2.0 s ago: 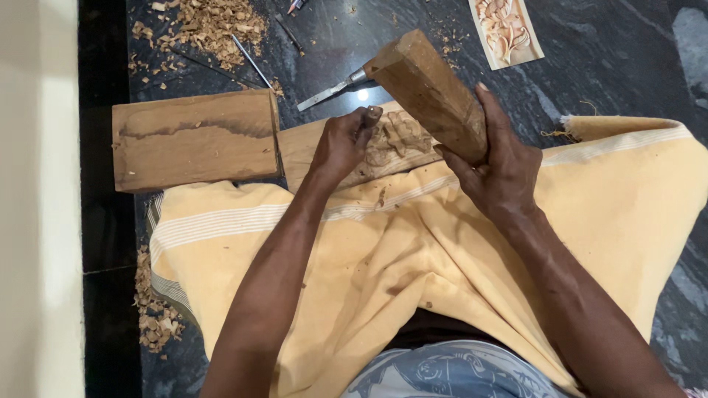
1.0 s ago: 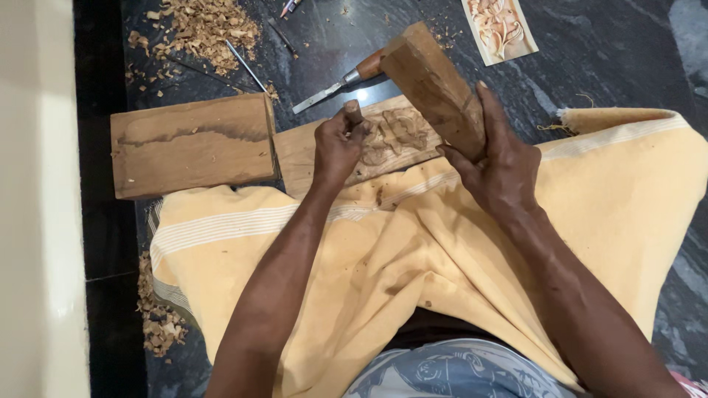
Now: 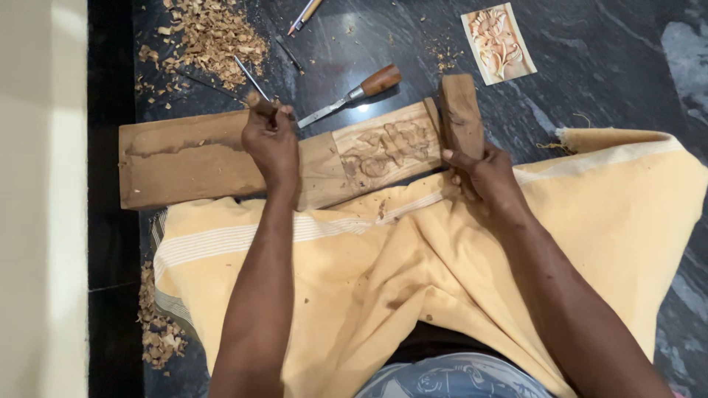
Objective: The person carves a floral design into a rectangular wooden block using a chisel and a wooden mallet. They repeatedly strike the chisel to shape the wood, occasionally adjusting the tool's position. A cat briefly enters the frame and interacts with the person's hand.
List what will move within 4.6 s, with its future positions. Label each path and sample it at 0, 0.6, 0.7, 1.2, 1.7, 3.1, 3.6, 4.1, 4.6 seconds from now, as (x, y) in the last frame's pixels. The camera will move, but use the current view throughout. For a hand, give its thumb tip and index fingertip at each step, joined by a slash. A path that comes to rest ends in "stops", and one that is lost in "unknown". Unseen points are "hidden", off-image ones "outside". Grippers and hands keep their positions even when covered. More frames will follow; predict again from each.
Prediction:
wooden block mallet: (462, 127) (465, 144) (465, 145) (465, 144) (461, 135) (457, 131) stops
small chisel with dark brown handle: (272, 112) (317, 123) (318, 122) (307, 119) (307, 114) (268, 107) (284, 97) (312, 117) (295, 110)
left hand: (285, 108)/(288, 107) (330, 125)/(332, 127) (332, 126)/(335, 126) (326, 123)/(327, 121) (323, 121)/(324, 114) (288, 109)/(286, 105) (293, 105)/(293, 88) (320, 125)/(322, 116) (312, 123)/(317, 116)
right hand: (448, 154)/(450, 148) (458, 158)/(453, 162) (458, 159)/(453, 162) (459, 158)/(455, 162) (453, 149)/(449, 153) (449, 144)/(445, 152) stops

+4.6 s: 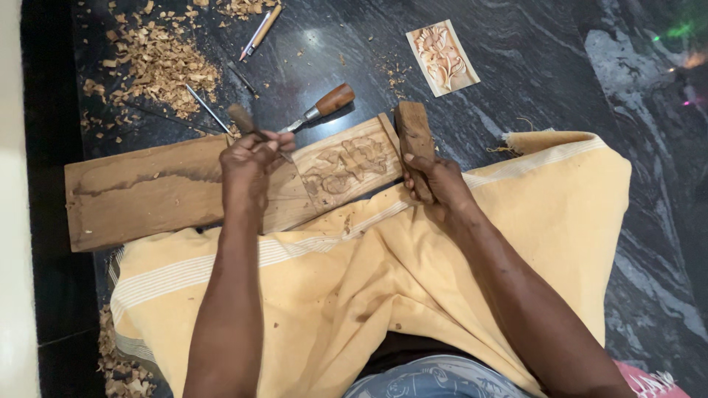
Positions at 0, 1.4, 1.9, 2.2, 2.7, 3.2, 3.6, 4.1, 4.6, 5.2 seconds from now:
wooden block mallet: (416, 144) (435, 123) (476, 105) (479, 99) (475, 95) (444, 104) (421, 111) (431, 101) (431, 101) (426, 111)
small chisel with dark brown handle: (257, 132) (298, 163) (276, 173) (279, 169) (279, 170) (269, 180) stops
large flat chisel with orange handle: (311, 114) (311, 114) (311, 114) (311, 114) (311, 114) (322, 110) (311, 105) (373, 125) (453, 115) (360, 46)
left hand: (275, 143)/(279, 137) (290, 167)/(283, 146) (264, 186)/(262, 168) (267, 185)/(261, 175) (261, 188)/(256, 174) (311, 123)/(313, 109) (310, 111)/(321, 91) (399, 157)/(400, 146) (428, 129)/(436, 73) (375, 23)/(368, 14)
right hand: (409, 158)/(407, 162) (410, 142)/(409, 144) (461, 141)/(458, 134) (465, 139)/(461, 136) (466, 137)/(463, 136) (435, 139)/(437, 146) (419, 142)/(431, 138) (401, 161)/(403, 147) (461, 127)/(456, 99) (427, 160)/(445, 119)

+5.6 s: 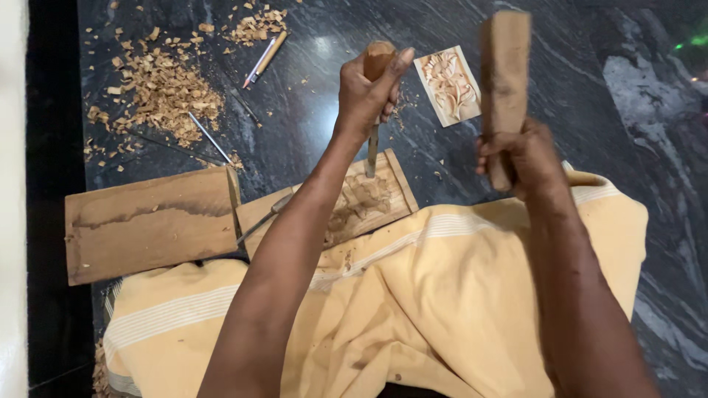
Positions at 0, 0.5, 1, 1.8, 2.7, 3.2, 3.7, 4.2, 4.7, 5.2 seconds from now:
wooden block mallet: (504, 94) (519, 89) (518, 92) (538, 85) (536, 76) (540, 85) (521, 95) (485, 99) (438, 93) (434, 113)
small chisel with dark brown handle: (271, 213) (271, 213) (271, 213) hidden (275, 205) (337, 158) (369, 135) (372, 134) (379, 136) (386, 139)
large flat chisel with orange handle: (376, 105) (381, 112) (383, 114) (357, 74) (286, 185) stops
left hand: (410, 56)/(398, 76) (412, 62)/(397, 83) (421, 74)/(407, 76) (366, 83)/(359, 61) (301, 182)/(283, 186) (341, 148)/(339, 132) (374, 155)/(379, 136) (379, 156)/(386, 148) (381, 160)/(389, 155) (389, 162)/(396, 156)
right hand: (488, 148)/(487, 131) (502, 144)/(499, 124) (500, 142)/(499, 122) (492, 117)/(515, 98) (503, 108)/(513, 99) (496, 113)/(506, 105) (495, 134)/(507, 122) (476, 140)/(499, 120) (462, 148)/(472, 84) (469, 158)/(472, 92)

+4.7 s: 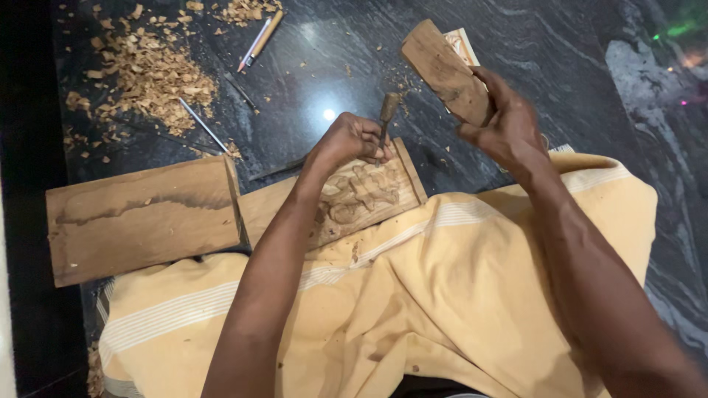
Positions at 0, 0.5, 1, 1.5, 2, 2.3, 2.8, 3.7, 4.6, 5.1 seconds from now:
wooden block mallet: (449, 75) (445, 96) (442, 96) (439, 95) (435, 102) (446, 94) (463, 75) (438, 85) (448, 82) (446, 82)
small chisel with dark brown handle: (385, 122) (393, 124) (393, 126) (392, 126) (390, 130) (389, 129) (370, 120) (380, 126) (359, 120) (365, 124)
left hand: (378, 148)/(387, 143) (386, 150)/(393, 144) (383, 151)/(393, 145) (381, 151)/(391, 146) (381, 150)/(389, 146) (377, 148)/(386, 142) (378, 145)/(377, 138) (379, 148)/(381, 143) (367, 141)/(368, 133) (373, 146)/(372, 140)
right hand: (462, 135)/(473, 69) (468, 145)/(473, 77) (469, 141)/(472, 78) (464, 140)/(467, 73) (459, 133)/(472, 83) (467, 136)/(476, 73) (471, 127)/(492, 60) (460, 129)/(464, 65) (467, 129)/(479, 64) (464, 127)/(477, 63)

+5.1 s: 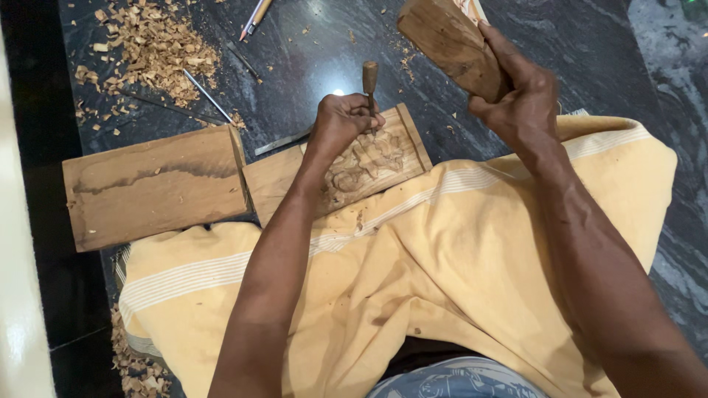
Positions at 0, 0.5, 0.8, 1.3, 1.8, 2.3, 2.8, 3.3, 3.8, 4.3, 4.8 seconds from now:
wooden block mallet: (455, 48) (431, 50) (424, 67) (454, 45) (441, 49) (436, 43) (435, 47) (449, 45) (442, 46) (416, 54) (413, 69)
small chisel with dark brown handle: (371, 94) (377, 100) (382, 105) (357, 96) (367, 95) (377, 93) (382, 100) (362, 94) (366, 94) (374, 98) (374, 104)
right hand: (474, 95)/(487, 25) (460, 95)/(457, 33) (459, 104)/(453, 47) (476, 88)/(487, 17) (463, 95)/(471, 24) (462, 92)/(464, 25) (463, 87)/(463, 35) (469, 94)/(480, 23) (464, 93)/(472, 22) (452, 100)/(444, 39) (454, 100)/(440, 49)

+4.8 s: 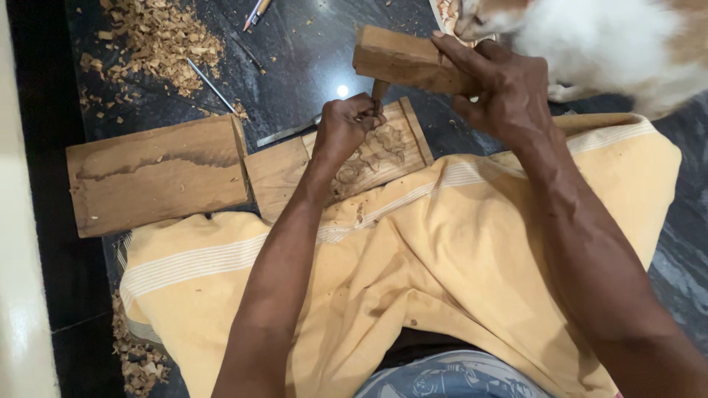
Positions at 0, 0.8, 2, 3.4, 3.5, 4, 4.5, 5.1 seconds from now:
wooden block mallet: (417, 63) (477, 39) (663, 10) (475, 47) (459, 67) (487, 52) (475, 49) (453, 64)
small chisel with dark brown handle: (377, 98) (378, 88) (360, 79) (410, 93) (411, 95) (390, 83) (401, 85) (406, 92)
left hand: (380, 118)/(381, 114) (386, 113)/(387, 106) (373, 99)/(376, 92) (400, 114)/(408, 113) (398, 115)/(405, 115) (390, 106)/(396, 104) (395, 109)/(402, 105) (397, 110)/(404, 111)
right hand: (458, 95)/(445, 42) (494, 88)/(515, 18) (598, 64)/(626, 62) (475, 113)/(508, 33) (477, 123)/(487, 53) (481, 118)/(520, 38) (472, 114)/(509, 34) (469, 117)/(475, 47)

